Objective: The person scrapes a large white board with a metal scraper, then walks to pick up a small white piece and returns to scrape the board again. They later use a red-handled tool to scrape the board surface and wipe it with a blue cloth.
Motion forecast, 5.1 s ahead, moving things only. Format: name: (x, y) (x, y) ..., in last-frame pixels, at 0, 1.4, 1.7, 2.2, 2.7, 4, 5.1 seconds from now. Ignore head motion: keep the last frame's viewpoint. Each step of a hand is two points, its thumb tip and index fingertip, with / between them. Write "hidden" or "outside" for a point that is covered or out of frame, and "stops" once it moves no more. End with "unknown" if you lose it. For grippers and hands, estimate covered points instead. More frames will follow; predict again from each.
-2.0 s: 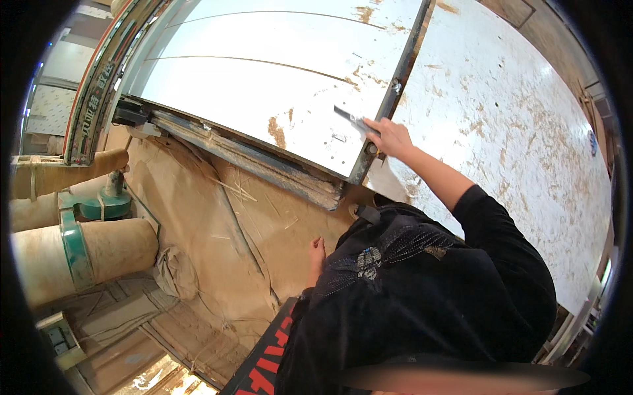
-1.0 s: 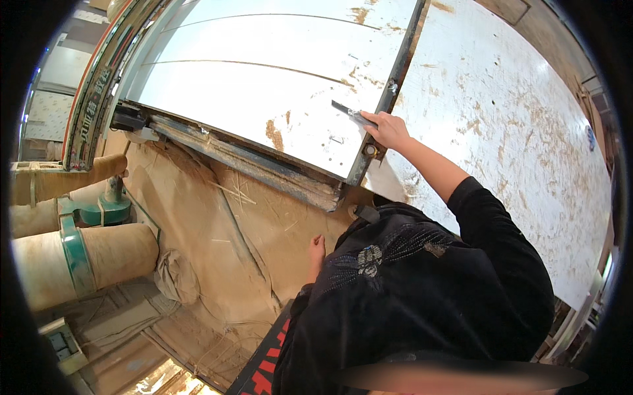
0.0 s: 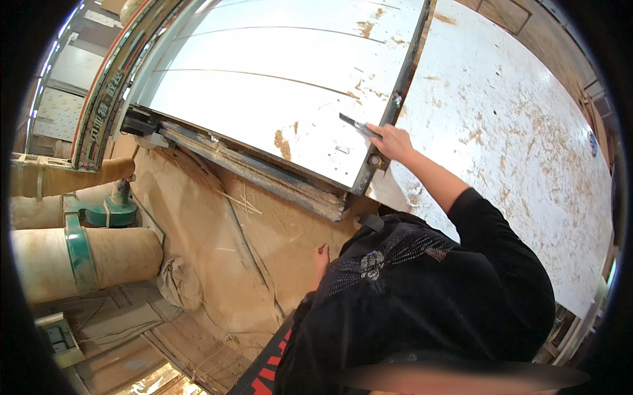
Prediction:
metal scraper knife with dark handle: (360, 126) (382, 122) (384, 109) (384, 112) (384, 104) (411, 86) (388, 108)
right hand: (372, 141)/(370, 127) (394, 135)/(391, 121) (394, 125)/(392, 110) (393, 125)/(391, 111) (391, 116)/(390, 103) (417, 98)/(416, 88) (395, 121)/(396, 108)

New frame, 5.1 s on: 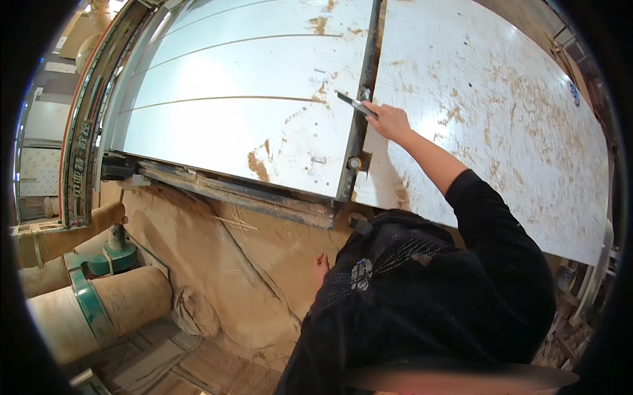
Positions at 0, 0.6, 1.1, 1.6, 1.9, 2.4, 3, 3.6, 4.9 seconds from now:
metal scraper knife with dark handle: (358, 106) (382, 77) (362, 109) (362, 112) (362, 114) (358, 108) (361, 109) (359, 105) (360, 115)
right hand: (368, 118)/(366, 104) (391, 91)/(388, 78) (371, 122)/(369, 109) (373, 126)/(370, 111) (369, 120)/(368, 105) (367, 121)/(365, 107) (370, 121)/(369, 108) (369, 116)/(367, 102) (371, 126)/(368, 112)

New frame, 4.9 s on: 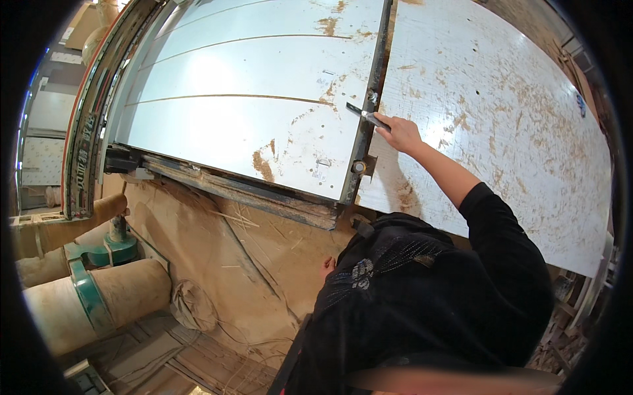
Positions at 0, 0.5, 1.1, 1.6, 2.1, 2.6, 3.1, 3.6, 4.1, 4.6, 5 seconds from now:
metal scraper knife with dark handle: (368, 117) (367, 112) (366, 113) (366, 108) (365, 106) (366, 107) (368, 95) (372, 114) (369, 115) (369, 107) (363, 109)
right hand: (378, 129)/(376, 114) (376, 127)/(376, 113) (374, 127)/(374, 113) (374, 121)/(373, 108) (373, 118)/(372, 104) (374, 120)/(374, 107) (376, 106)/(375, 92) (379, 128)/(380, 114) (378, 128)/(378, 115) (377, 121)/(377, 107) (372, 120)/(371, 107)

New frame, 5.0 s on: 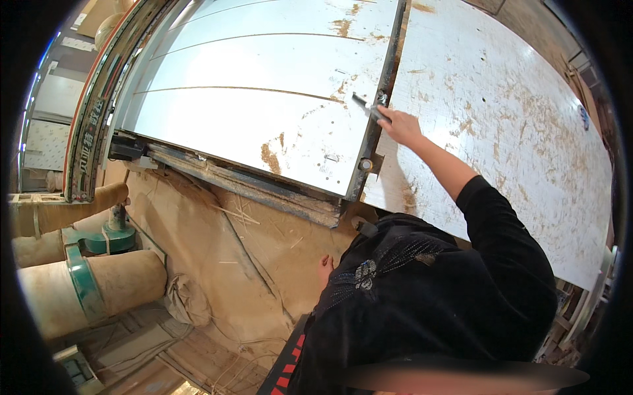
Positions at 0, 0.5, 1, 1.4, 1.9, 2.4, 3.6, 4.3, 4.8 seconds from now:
metal scraper knife with dark handle: (372, 110) (367, 97) (369, 108) (366, 102) (371, 102) (365, 116) (410, 107) (386, 117) (383, 114)
left hand: (330, 256)/(328, 254) (332, 260)/(329, 258) (327, 259)/(324, 258) (331, 257)/(328, 256) (332, 257)/(328, 256) (327, 256)/(323, 254) (325, 242)/(323, 240) (391, 142)/(380, 115) (396, 141)/(377, 109)
right hand: (380, 121)/(379, 108) (375, 109)/(375, 97) (378, 120)/(377, 107) (375, 116)/(374, 103) (379, 116)/(379, 101) (374, 126)/(373, 114) (415, 103)/(408, 110) (395, 129)/(392, 115) (394, 125)/(390, 111)

